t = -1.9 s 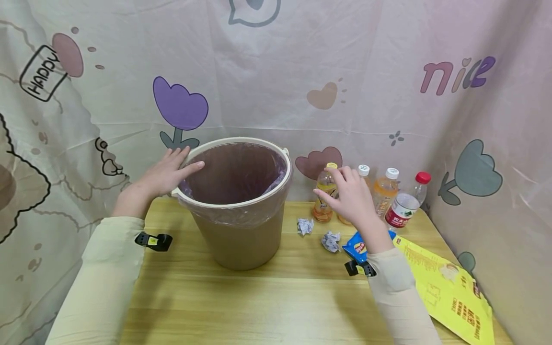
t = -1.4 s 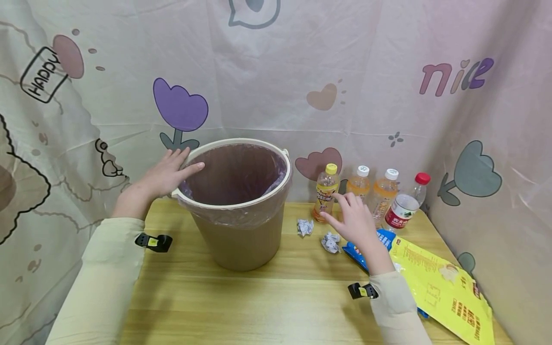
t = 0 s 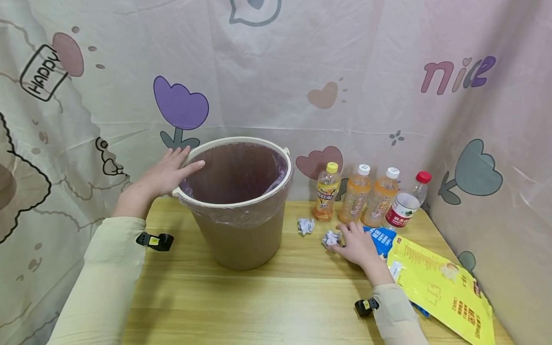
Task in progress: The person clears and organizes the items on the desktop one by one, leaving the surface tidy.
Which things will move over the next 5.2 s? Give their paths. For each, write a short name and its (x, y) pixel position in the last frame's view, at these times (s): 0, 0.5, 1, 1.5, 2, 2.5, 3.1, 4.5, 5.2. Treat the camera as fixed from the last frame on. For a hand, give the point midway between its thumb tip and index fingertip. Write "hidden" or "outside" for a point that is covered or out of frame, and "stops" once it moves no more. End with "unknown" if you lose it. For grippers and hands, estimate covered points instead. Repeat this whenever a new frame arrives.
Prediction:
crumpled white paper ball: (330, 240) (332, 240) (333, 241) (334, 239) (331, 236) (326, 233) (324, 230) (318, 196) (314, 182)
right hand: (328, 239) (328, 244) (329, 245) (330, 243) (327, 240) (323, 239) (321, 237) (316, 202) (313, 186)

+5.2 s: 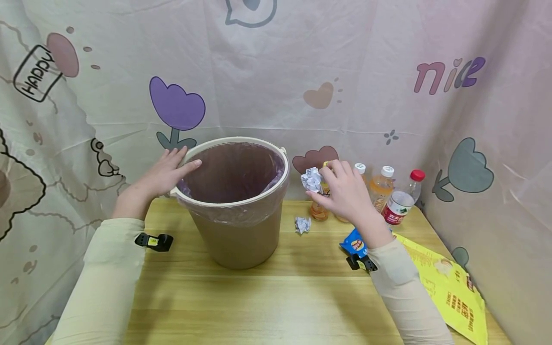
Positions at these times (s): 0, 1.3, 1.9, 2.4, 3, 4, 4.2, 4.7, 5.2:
crumpled white paper ball: (311, 180) (282, 153) (261, 149) (246, 149) (235, 152) (224, 157) (224, 156) hidden hidden
right hand: (310, 185) (280, 157) (257, 152) (243, 152) (232, 156) (218, 159) (217, 159) (222, 158) (232, 157)

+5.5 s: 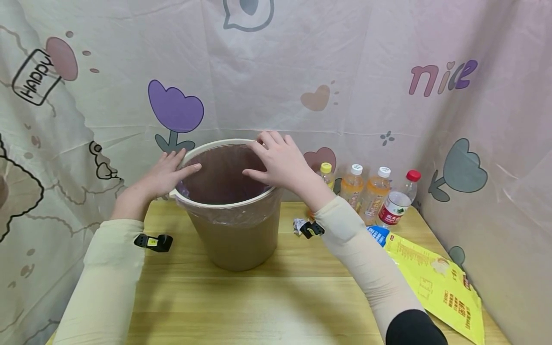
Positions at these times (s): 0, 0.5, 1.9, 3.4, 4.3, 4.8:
right hand: (240, 159) (271, 165) (301, 211) (295, 226) (300, 233) (302, 235)

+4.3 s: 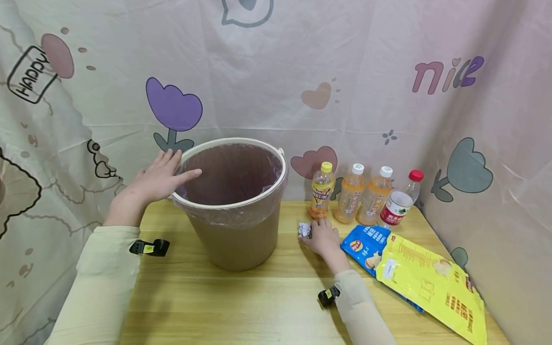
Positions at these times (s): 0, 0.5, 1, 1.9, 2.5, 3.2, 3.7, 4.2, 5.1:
crumpled white paper ball: (304, 230) (306, 232) (307, 233) (310, 233) (317, 226) (317, 217) (319, 210) (322, 202) (320, 186)
right hand: (300, 233) (302, 235) (302, 237) (305, 238) (313, 232) (314, 223) (317, 216) (320, 209) (317, 191)

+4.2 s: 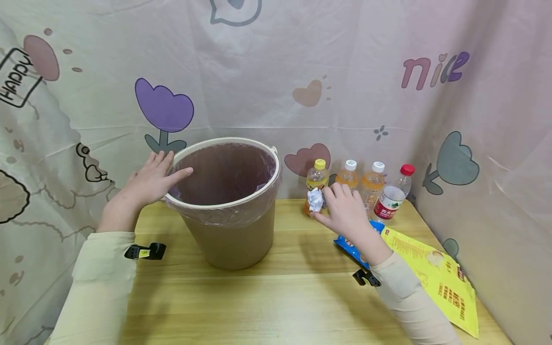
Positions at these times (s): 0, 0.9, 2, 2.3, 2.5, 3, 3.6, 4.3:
crumpled white paper ball: (316, 199) (313, 183) (299, 162) (292, 157) (287, 154) (273, 151) (251, 155) (234, 158)
right hand: (314, 206) (311, 188) (298, 167) (291, 162) (285, 160) (271, 157) (250, 161) (231, 162)

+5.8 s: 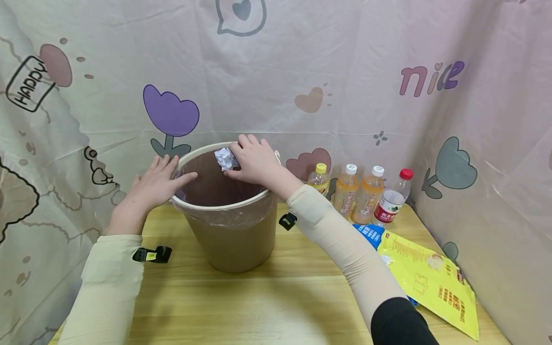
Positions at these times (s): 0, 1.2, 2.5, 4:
right hand: (221, 162) (230, 159) (300, 176) (360, 243)

